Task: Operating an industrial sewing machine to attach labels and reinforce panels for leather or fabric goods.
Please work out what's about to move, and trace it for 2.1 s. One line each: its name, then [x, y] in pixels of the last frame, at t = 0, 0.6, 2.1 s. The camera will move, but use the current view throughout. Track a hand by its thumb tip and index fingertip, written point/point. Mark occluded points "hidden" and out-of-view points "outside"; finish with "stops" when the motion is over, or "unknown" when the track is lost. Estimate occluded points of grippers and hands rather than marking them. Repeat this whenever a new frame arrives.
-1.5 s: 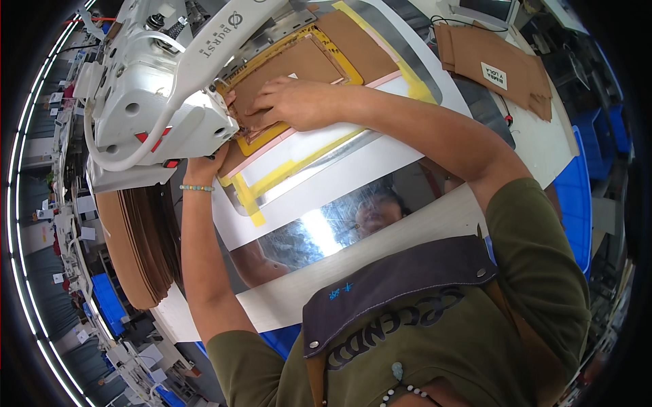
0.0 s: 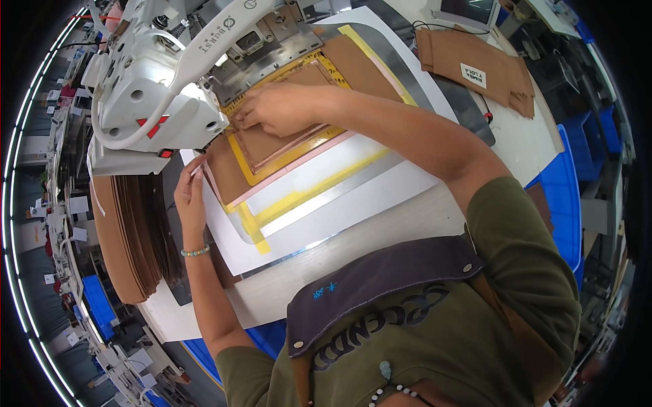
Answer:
brown fabric panel with white label: [285, 114] [294, 127] [267, 143]
white sewing template with yellow tape: [318, 163] [327, 171] [303, 184]
left hand: [198, 172]/[202, 158] [245, 183]/[249, 160] [284, 168]/[278, 139]
right hand: [264, 125]/[243, 126] [331, 112]/[315, 102] [310, 123]/[299, 106]

